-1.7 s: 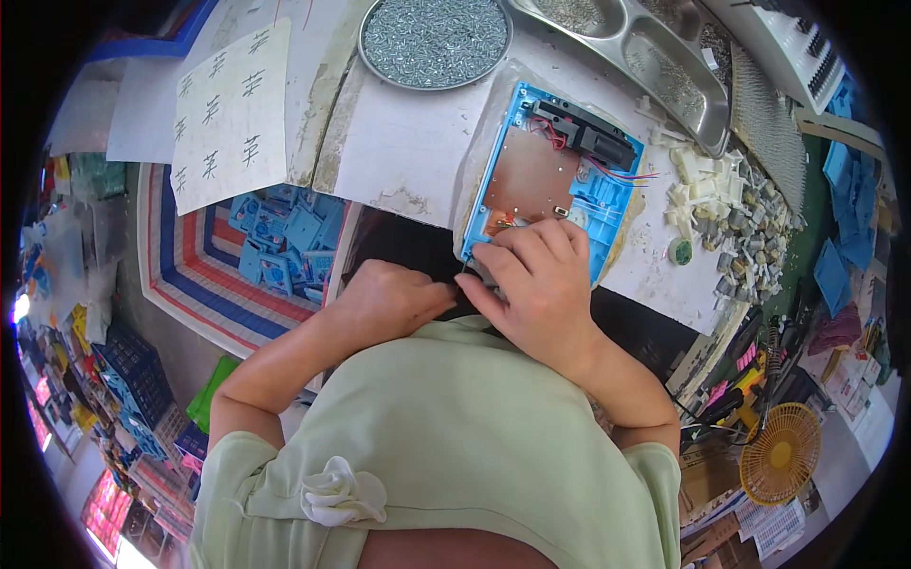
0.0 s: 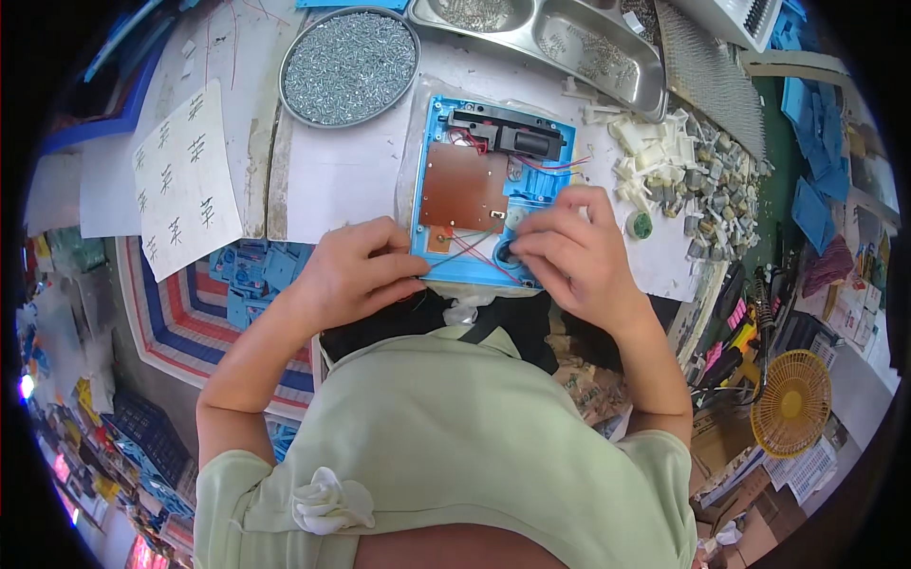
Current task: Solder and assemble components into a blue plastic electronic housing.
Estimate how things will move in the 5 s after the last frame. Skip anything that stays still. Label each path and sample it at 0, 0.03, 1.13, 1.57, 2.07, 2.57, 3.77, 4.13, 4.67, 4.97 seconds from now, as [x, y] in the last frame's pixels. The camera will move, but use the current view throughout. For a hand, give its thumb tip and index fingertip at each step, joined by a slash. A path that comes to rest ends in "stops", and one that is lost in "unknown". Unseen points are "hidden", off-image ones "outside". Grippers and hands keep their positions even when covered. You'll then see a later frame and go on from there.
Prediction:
white plastic lever: hidden hidden [682, 207] [662, 242] [565, 266] [494, 306] [483, 350] [497, 365] [479, 387] [506, 398]
small metal spring: hidden hidden hidden hidden hidden hidden hidden hidden [428, 402] [461, 431]
left hand: [413, 287]/[419, 268] [414, 287]/[420, 268] [515, 60]/[514, 47] [549, 32]/[549, 26] [506, 248]/[516, 244] [468, 293]/[479, 288] [415, 379]/[433, 363] [448, 409]/[460, 385] [409, 436]/[433, 411] [443, 471]/[479, 435]
right hand: [528, 257]/[526, 246] [527, 255]/[525, 243] [670, 218]/[682, 221] [645, 239]/[662, 230] [549, 281]/[564, 257] [518, 322]/[509, 301] [495, 366]/[492, 334] [488, 374]/[481, 342] [488, 397]/[483, 377] [510, 402]/[510, 384]

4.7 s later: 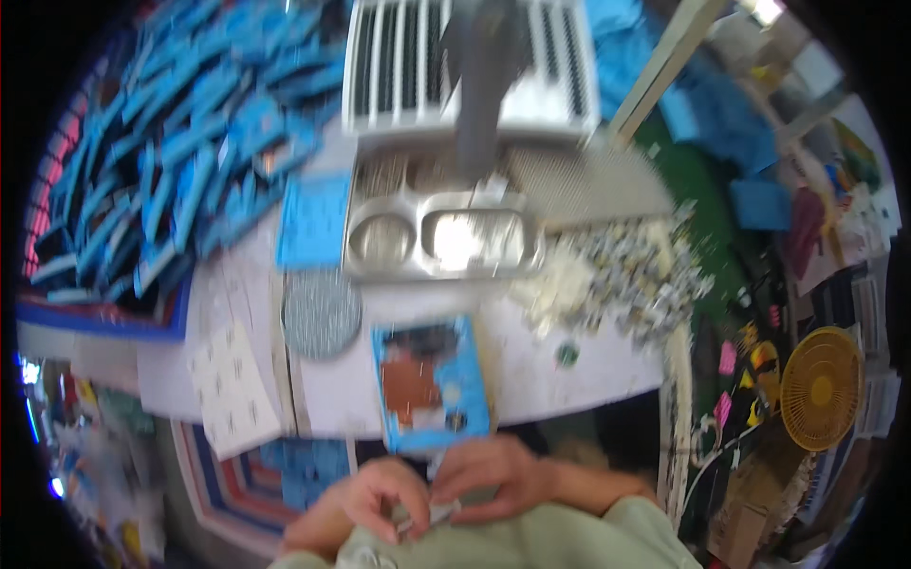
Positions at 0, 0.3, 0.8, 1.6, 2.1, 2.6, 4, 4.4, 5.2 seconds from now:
white plastic lever: [443, 512] [453, 507] [533, 463] [508, 410] [455, 396] [454, 392] hidden [470, 392] [470, 392]
small silver motor: hidden hidden hidden hidden hidden hidden [548, 394] [601, 356] [608, 346]
small metal spring: [407, 525] [425, 539] [537, 490] [483, 408] hidden hidden hidden hidden hidden
left hand: [395, 547]/[414, 532] [414, 564]/[439, 541] [467, 394]/[466, 375] [434, 382]/[434, 374] [437, 380]/[431, 374] [434, 379]/[432, 375] [551, 415]/[534, 399] [559, 290]/[541, 285] [538, 198]/[529, 193]
right hand: [454, 519]/[438, 504] [467, 519]/[451, 504] [546, 484]/[539, 451] [522, 423]/[523, 396] [494, 400]/[478, 387] [486, 403]/[473, 388] [562, 414]/[565, 399] [607, 368]/[612, 355] [602, 365]/[608, 331]

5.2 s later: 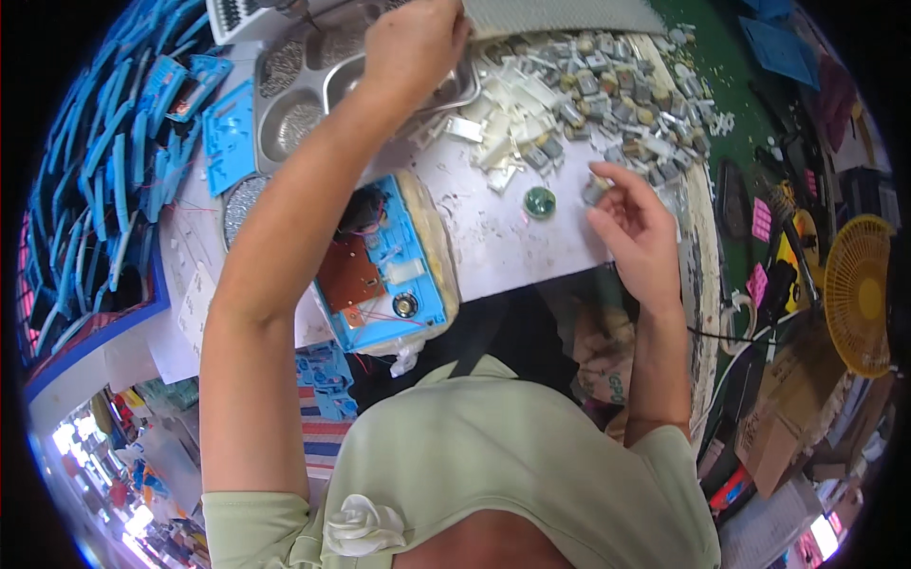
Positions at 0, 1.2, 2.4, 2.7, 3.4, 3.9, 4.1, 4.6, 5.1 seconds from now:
small silver motor: [595, 191] [590, 204] [597, 182] [559, 197] [461, 285] [449, 287] [451, 296] [419, 309] [414, 300]
left hand: [464, 25]/[453, 23] [467, 22]/[452, 24] [394, 266]/[394, 250] [418, 326]/[423, 316] [440, 319]/[426, 283] [435, 321]/[418, 293] [426, 316]/[412, 295] [404, 316]/[389, 304] [395, 316]/[381, 305]
right hand: [590, 216]/[592, 170] [588, 229]/[588, 182] [592, 207]/[592, 158] [571, 218]/[551, 180] [466, 317]/[448, 254] [457, 319]/[440, 259] [455, 321]/[434, 274] [431, 315]/[402, 300] [434, 307]/[402, 291]

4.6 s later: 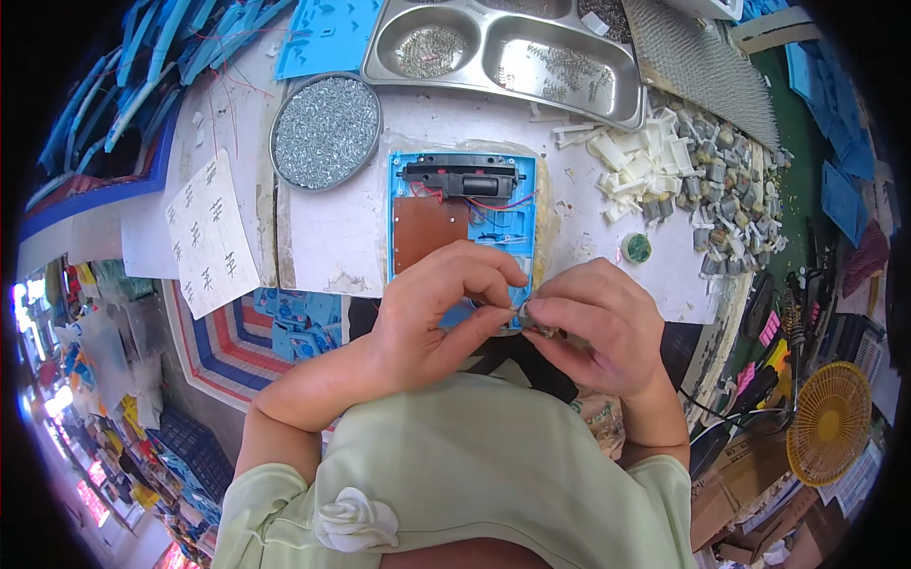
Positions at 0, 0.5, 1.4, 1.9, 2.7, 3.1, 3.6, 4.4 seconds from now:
small silver motor: [528, 314] [519, 300] [524, 234] [511, 223] stops
thin red and blue wires: [501, 205] [501, 205] [501, 205] [501, 205] [519, 205] [488, 178] [449, 146] [449, 146]
left hand: [500, 312]/[500, 298] [484, 307]/[485, 294] [452, 288]/[468, 270] [455, 295]/[473, 274] [461, 250]/[475, 234] [466, 259]/[489, 242] [489, 232]/[500, 221] [494, 224]/[504, 212]
right hand: [529, 322]/[534, 305] [526, 311]/[526, 292] [530, 251]/[537, 223] [525, 235]/[528, 210] [540, 229]/[547, 201] [400, 167]/[404, 155] [780, 360]/[777, 344] [770, 429]/[778, 408]

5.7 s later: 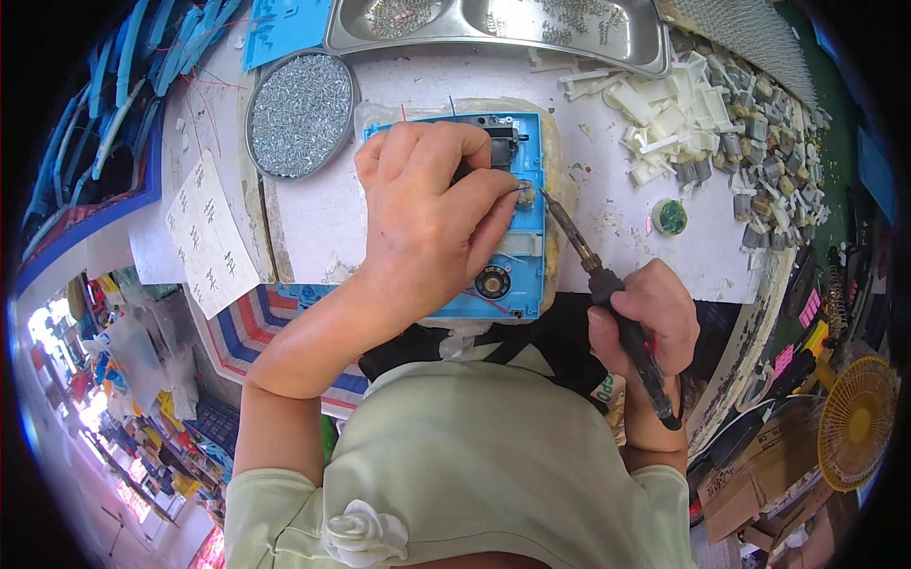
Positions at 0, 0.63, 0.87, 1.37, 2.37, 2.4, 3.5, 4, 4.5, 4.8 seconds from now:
black soldering iron: [609, 292] [630, 284] [635, 279] [616, 296] [597, 297] [593, 296] [646, 280] [667, 279] [659, 213] [565, 112]
thin red and blue wires: [428, 112] hidden hidden hidden hidden hidden [412, 194] [474, 179] [510, 157] [518, 156]
left hand: [498, 198]/[506, 182] [484, 205]/[504, 187] [482, 214]/[492, 196] [493, 216]/[504, 205] [495, 214]/[506, 203] [495, 214]/[506, 203] [410, 203]/[409, 170] [454, 195]/[452, 176] [491, 174]/[491, 156] [481, 180]/[484, 164]
right hand: [583, 300]/[618, 293] [606, 296]/[645, 285] [614, 292]/[651, 280] [591, 308]/[630, 296] [575, 309]/[611, 299] [574, 308]/[609, 297] [624, 293]/[662, 284] [654, 290]/[685, 281] [633, 246]/[674, 207] [526, 166]/[550, 82]

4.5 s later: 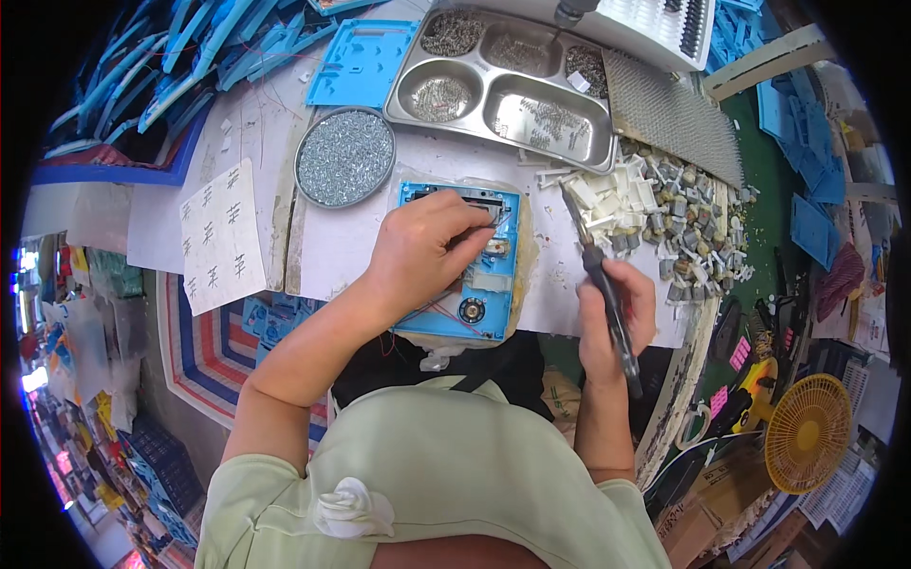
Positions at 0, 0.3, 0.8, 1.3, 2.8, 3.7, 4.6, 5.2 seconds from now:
black soldering iron: [595, 265] [539, 194] [536, 201] [521, 188] [527, 285] [536, 286] [528, 281] [535, 286]
thin red and blue wires: [498, 220] [504, 220] [487, 227] [481, 221] [466, 226] stops
left hand: [483, 232]/[485, 218] [476, 234]/[480, 223] [472, 235]/[475, 225] [467, 231]/[466, 231] [449, 234]/[444, 230] stops
right hand: [576, 288]/[605, 260] [509, 227]/[533, 173] [498, 236]/[530, 188] [493, 229]/[517, 173] [522, 306]/[526, 283] [531, 306]/[534, 285] [525, 302]/[526, 281] [531, 308]/[534, 288]

